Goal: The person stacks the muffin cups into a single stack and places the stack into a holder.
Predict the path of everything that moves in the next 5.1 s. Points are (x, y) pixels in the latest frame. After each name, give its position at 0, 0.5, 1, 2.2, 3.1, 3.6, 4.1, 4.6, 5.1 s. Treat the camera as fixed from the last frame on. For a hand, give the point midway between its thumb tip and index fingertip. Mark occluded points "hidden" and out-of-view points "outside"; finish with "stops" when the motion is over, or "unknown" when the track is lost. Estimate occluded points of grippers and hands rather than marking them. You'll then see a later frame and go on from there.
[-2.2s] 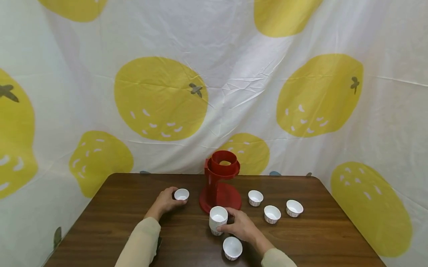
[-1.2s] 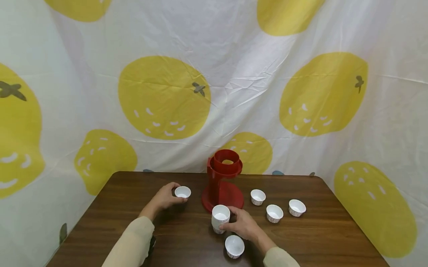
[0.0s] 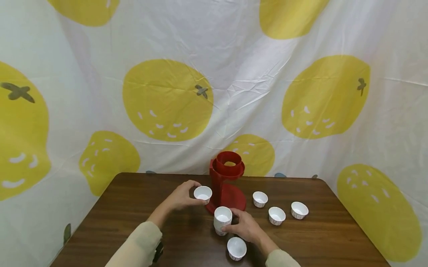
white paper muffin cup: (203, 194) (213, 198) (219, 201) (223, 211) (223, 215) stops
left hand: (207, 192) (216, 194) (222, 197) (225, 207) (223, 210) stops
right hand: (225, 215) (225, 215) (225, 215) (225, 215) (225, 216) (227, 217) (236, 213) (241, 222) (243, 236)

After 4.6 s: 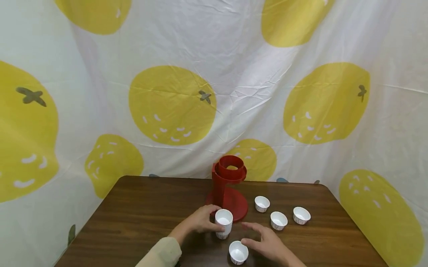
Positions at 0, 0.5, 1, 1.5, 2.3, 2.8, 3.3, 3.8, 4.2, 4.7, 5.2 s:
white paper muffin cup: (238, 252) (238, 252) (238, 252) (238, 253) (239, 247) (242, 231) (244, 216) (239, 207) (234, 206) (229, 207) (226, 210)
right hand: (243, 226) (245, 239) (239, 243) (239, 244) (239, 240) (242, 223) (244, 209) (239, 200) (235, 200) (230, 201) (227, 204)

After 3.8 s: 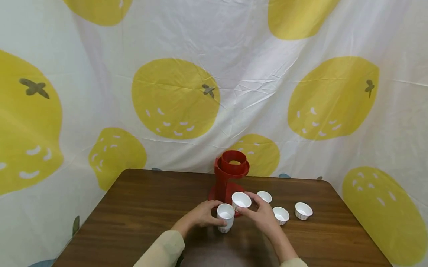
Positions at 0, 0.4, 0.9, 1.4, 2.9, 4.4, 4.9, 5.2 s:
white paper muffin cup: (241, 202) (236, 201) (231, 202) (228, 204) (225, 212) stops
right hand: (241, 196) (237, 195) (232, 197) (230, 199) (237, 201) (280, 192) (296, 195) (304, 197)

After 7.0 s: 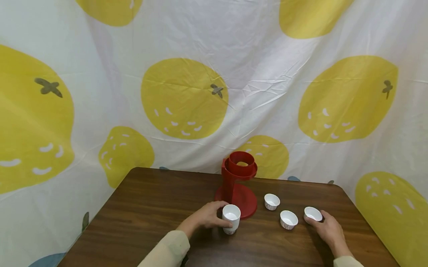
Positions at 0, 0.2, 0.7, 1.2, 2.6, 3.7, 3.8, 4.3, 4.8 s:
white paper muffin cup: (313, 215) (313, 215) (314, 214) (309, 210) (285, 200) (259, 199) (257, 199) (246, 201) (238, 202)
right hand: (310, 209) (310, 210) (311, 208) (306, 204) (283, 195) (259, 195) (256, 194) (246, 196) (239, 197)

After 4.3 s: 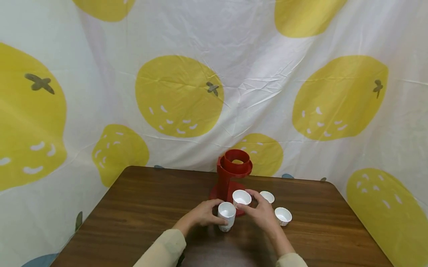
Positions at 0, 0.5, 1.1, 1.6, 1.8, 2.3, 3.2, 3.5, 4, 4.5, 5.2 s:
white paper muffin cup: (241, 199) (234, 200) (230, 202) (228, 203) (227, 207) stops
right hand: (242, 193) (234, 195) (231, 197) (229, 198) (229, 199) (231, 199) (242, 197) (249, 195) (263, 194) (279, 196) (286, 207)

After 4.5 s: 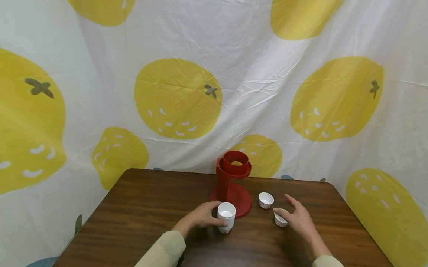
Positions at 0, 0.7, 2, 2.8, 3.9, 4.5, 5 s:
white paper muffin cup: (281, 220) (281, 220) (282, 217) (278, 214) (266, 210) (256, 205) (248, 201)
right hand: (278, 198) (286, 208) (279, 211) (275, 208) (265, 203) (255, 198) (248, 196)

